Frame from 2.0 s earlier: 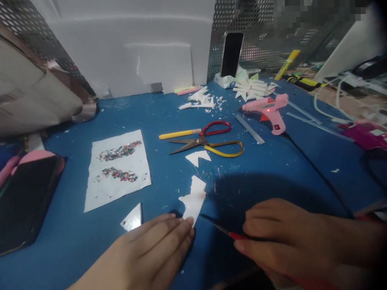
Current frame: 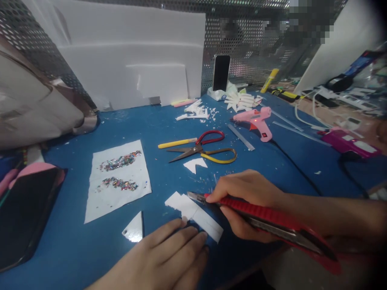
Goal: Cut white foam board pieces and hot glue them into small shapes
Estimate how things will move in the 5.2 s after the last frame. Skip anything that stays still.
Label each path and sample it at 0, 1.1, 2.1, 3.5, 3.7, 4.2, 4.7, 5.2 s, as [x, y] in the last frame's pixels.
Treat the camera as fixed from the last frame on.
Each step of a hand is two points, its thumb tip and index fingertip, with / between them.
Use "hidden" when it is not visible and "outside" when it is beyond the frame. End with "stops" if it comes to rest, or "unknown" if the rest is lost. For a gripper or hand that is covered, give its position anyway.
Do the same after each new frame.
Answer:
red utility knife: [266, 220] [276, 241] [274, 242] [249, 211] [249, 213] [232, 235] stops
jagged white foam board piece: [184, 205] [184, 203] [184, 202] [178, 207] [171, 204] [163, 196] [156, 199] [176, 203]
narrow white foam strip: hidden hidden hidden hidden hidden [195, 195] [196, 180] [187, 186]
left hand: [193, 268]/[210, 253] [180, 239]/[196, 222] [181, 241]/[197, 223] [181, 216]/[184, 208] [182, 216]/[176, 204] [178, 203]/[170, 199] [172, 202]/[159, 202] [175, 190]/[171, 186]
right hand: [226, 208]/[215, 204] [241, 225]/[229, 227] [243, 228]/[226, 230] [233, 195]/[228, 199] [235, 198]/[238, 205] [184, 215]/[186, 210] [188, 195]/[194, 196] [180, 190]/[177, 179]

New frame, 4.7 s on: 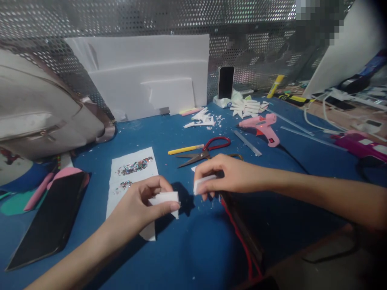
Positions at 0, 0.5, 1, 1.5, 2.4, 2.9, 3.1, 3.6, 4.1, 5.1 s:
jagged white foam board piece: [167, 201] [185, 205] [180, 207] [178, 208] [180, 191] stops
narrow white foam strip: [204, 184] [195, 189] [197, 191] [166, 205] [180, 228] [175, 224] [177, 231] [173, 233] [174, 228] [172, 222]
narrow white foam strip: hidden hidden [174, 197] [159, 230] [163, 229] [162, 227] [163, 227] [161, 222] stops
left hand: [182, 203]/[171, 203] [184, 192]/[181, 189] [178, 189]/[171, 193] [161, 224]/[160, 212] [166, 245]/[163, 213] [165, 243]/[162, 211] [165, 242]/[163, 211] [164, 247]/[166, 239] [153, 239]/[158, 244] [143, 242]/[149, 247]
right hand: [197, 197]/[202, 198] [189, 192]/[186, 182] [192, 195]/[190, 182] [184, 219]/[171, 218] [189, 251]/[172, 215] [182, 241]/[169, 212] [182, 237]/[172, 218] [177, 234]/[177, 226] [182, 232]/[178, 233] [178, 227]/[174, 231]

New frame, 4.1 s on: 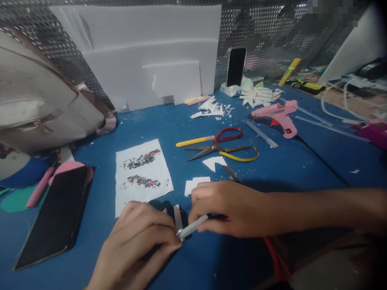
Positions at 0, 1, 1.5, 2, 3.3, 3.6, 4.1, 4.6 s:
narrow white foam strip: [193, 226] [192, 221] [195, 212] [195, 219] [195, 227] stops
narrow white foam strip: [178, 221] [179, 222] [179, 222] [179, 222] [172, 223] [162, 193] [160, 203] [161, 196]
left hand: [171, 238]/[178, 245] [161, 242]/[169, 248] [161, 239]/[177, 241] [166, 247]/[178, 253] [155, 216]/[153, 224] [155, 213]/[149, 224] [161, 212]/[152, 225] [145, 202]/[140, 197]
right hand: [201, 230]/[196, 231] [199, 226]/[195, 231] [194, 216]/[197, 218] [199, 211]/[200, 213] [180, 216]/[178, 218] [163, 206]/[166, 196] [166, 221]/[168, 206] [178, 197]/[169, 201]

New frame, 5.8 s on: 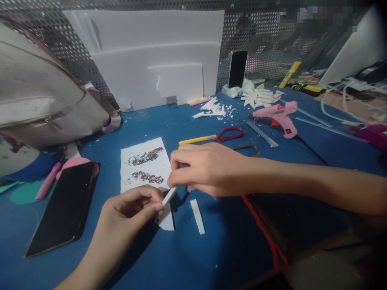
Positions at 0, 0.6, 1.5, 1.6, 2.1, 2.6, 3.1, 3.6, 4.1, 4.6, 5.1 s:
narrow white foam strip: [169, 197] [172, 209] [174, 191] [173, 191] [174, 196] [185, 218] [175, 228] [181, 215] [190, 216] [183, 212] [182, 213]
left hand: [164, 202]/[158, 211] [168, 221]/[159, 225] [162, 199]/[155, 206] [162, 198]/[155, 204] [163, 202]/[156, 209] [156, 196]/[152, 203] stops
right hand: [186, 176]/[179, 185] [184, 196]/[179, 205] [186, 183]/[178, 190] [185, 183]/[179, 189] [185, 188]/[179, 194] [182, 206]/[180, 217] [173, 242]/[167, 209] [178, 221]/[177, 211] [177, 203]/[184, 202] [181, 237]/[182, 197] [179, 249]/[178, 198]

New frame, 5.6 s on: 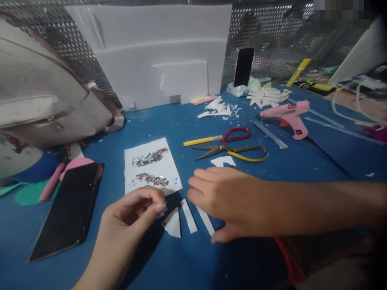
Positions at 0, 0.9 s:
narrow white foam strip: [206, 221] [206, 211]
left hand: [164, 201]/[159, 207] [223, 136]/[223, 141]
right hand: [212, 243]/[205, 207] [243, 235]/[234, 234]

